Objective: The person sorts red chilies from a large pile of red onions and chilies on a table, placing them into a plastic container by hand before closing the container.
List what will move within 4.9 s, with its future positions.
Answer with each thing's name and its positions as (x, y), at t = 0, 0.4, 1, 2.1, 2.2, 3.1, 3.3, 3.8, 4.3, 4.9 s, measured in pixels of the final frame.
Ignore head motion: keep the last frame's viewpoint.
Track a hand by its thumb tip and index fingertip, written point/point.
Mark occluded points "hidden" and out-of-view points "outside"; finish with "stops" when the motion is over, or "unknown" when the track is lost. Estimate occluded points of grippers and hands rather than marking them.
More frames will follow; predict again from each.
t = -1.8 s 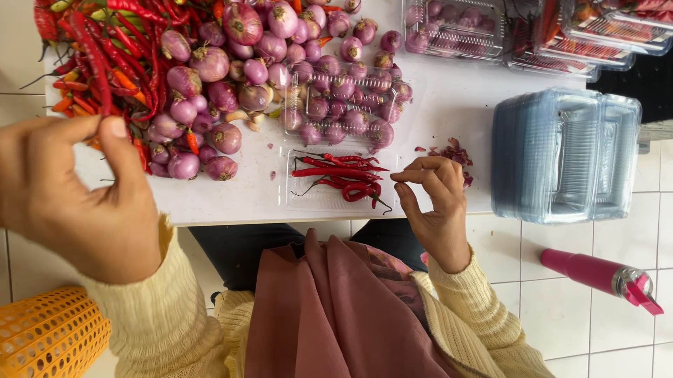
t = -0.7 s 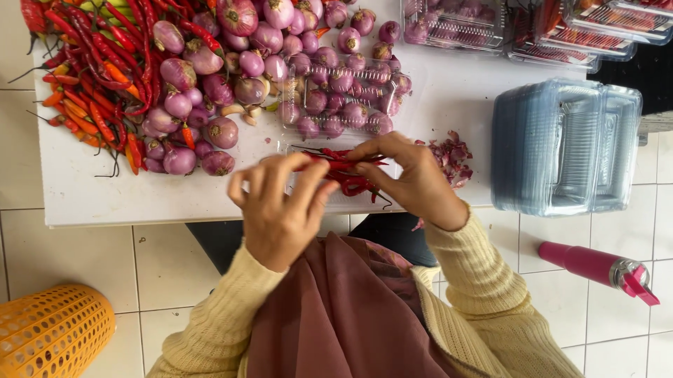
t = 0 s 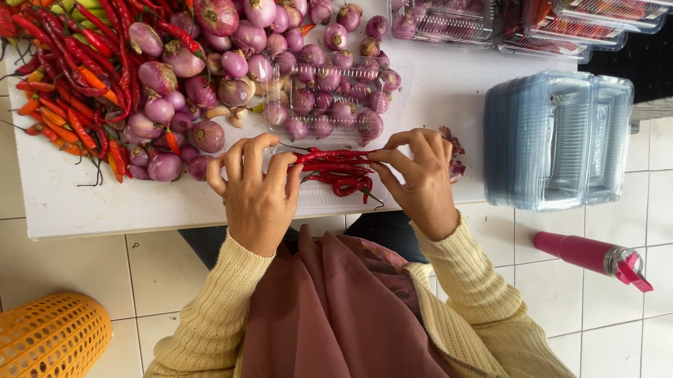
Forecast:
curved red chili: (180, 36) (180, 36) (178, 35) (331, 157) (330, 157) (336, 154) stops
left hand: (294, 160)/(288, 161) (223, 105)/(208, 112) (194, 45)/(192, 62) (301, 162)/(304, 161) (304, 165)/(304, 162) (130, 50)/(106, 57) (133, 59)/(115, 68) (327, 155)/(321, 163) (153, 79)/(155, 82) (48, 18)/(44, 23)
right hand: (372, 161)/(372, 158) (382, 160)/(391, 159) (395, 162)/(400, 161) (357, 167)/(356, 161) (357, 163)/(356, 159) (384, 161)/(383, 153) (386, 161)/(385, 152) (391, 159)/(389, 151) stops

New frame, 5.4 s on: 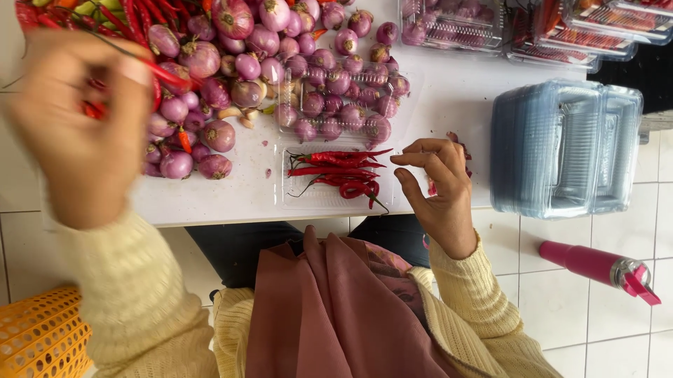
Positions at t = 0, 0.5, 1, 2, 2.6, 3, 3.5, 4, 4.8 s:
slender red chili: (163, 73) (339, 175) hidden hidden hidden hidden hidden hidden hidden
long-stemmed red chili: hidden hidden hidden (351, 121) (324, 171) (335, 171) (326, 171) stops
left hand: (134, 61)/(145, 63) (324, 178)/(329, 174) (228, 140)/(222, 132) (330, 165)/(319, 168) (332, 202)/(317, 213) (312, 179)/(307, 178) (226, 136)/(219, 138) (103, 35)/(87, 42) (137, 48)/(121, 50)
right hand: (399, 167)/(396, 160) (361, 179)/(358, 175) (364, 175)/(356, 165) (378, 172)/(368, 155) (350, 174)/(352, 167) (394, 169)/(384, 166) (401, 166)/(384, 162) (404, 167)/(392, 161) (405, 167)/(394, 160)

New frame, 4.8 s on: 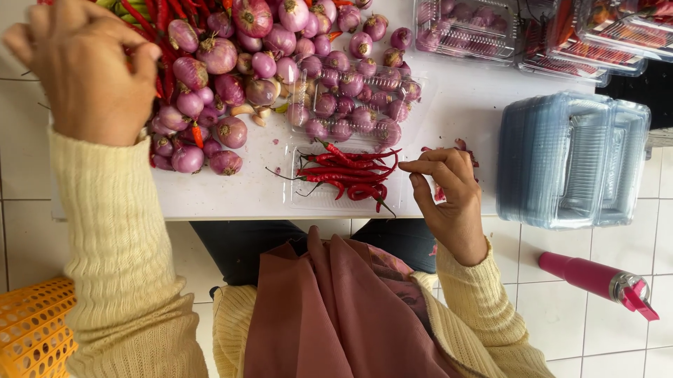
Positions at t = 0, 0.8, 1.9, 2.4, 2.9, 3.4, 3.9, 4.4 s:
curly red chili: hidden (358, 206) (342, 177) hidden hidden hidden hidden hidden
glossy red chili: hidden hidden hidden hidden hidden (165, 77) (323, 147) (346, 165)
left hand: (155, 44)/(139, 45) (334, 183)/(334, 184) (307, 162)/(300, 163) (168, 77)/(154, 85) (171, 94)/(157, 98) (186, 121)/(176, 128) (351, 193)/(340, 194) (314, 166)/(306, 166)
right hand: (415, 173)/(404, 165) (418, 173)/(408, 166) (375, 176)/(368, 170) (402, 170)/(392, 162) (406, 170)/(396, 162) (400, 170)/(390, 162) (344, 176)/(343, 154) (377, 165)/(376, 155)

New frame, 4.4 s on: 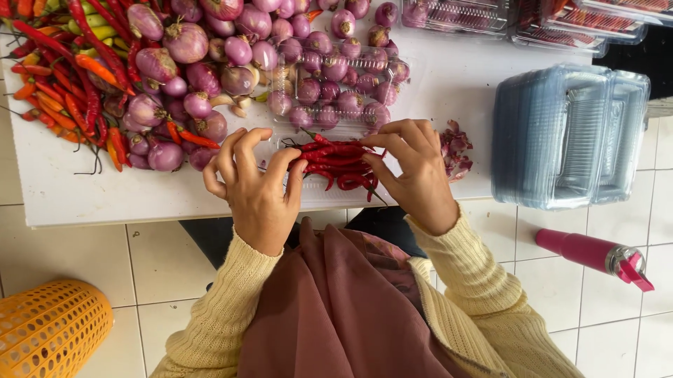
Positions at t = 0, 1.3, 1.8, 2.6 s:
left hand: (301, 157)/(292, 157) (70, 16)/(54, 39) outside/(27, 18) (349, 149)/(348, 144)
right hand: (367, 152)/(366, 142) (392, 160)/(384, 152) (393, 158)/(385, 149) (347, 162)/(343, 149)

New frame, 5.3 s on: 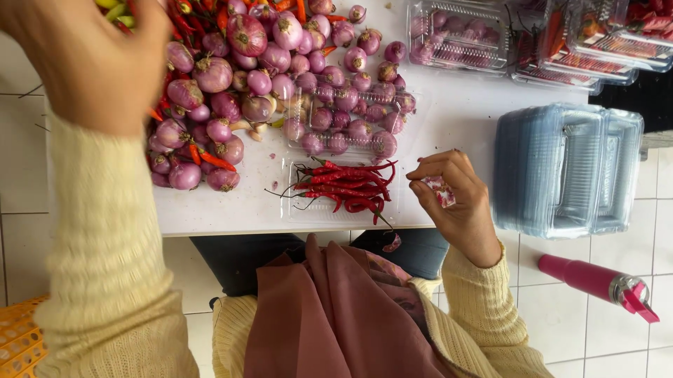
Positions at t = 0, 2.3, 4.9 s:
right hand: (413, 182)/(412, 178) (411, 172)/(405, 166) (392, 199)/(388, 190)

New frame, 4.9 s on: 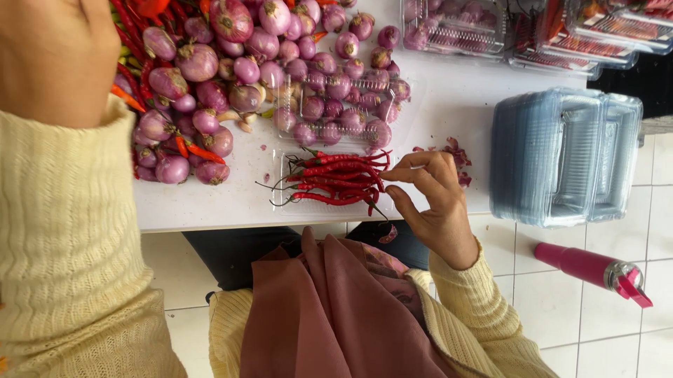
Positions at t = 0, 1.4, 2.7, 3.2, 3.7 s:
left hand: outside/(68, 25) (327, 192)/(323, 188) unknown
right hand: (390, 184)/(386, 174) (368, 192)/(368, 189) (393, 178)/(385, 170) (396, 177)/(388, 170) (371, 188)/(374, 160)

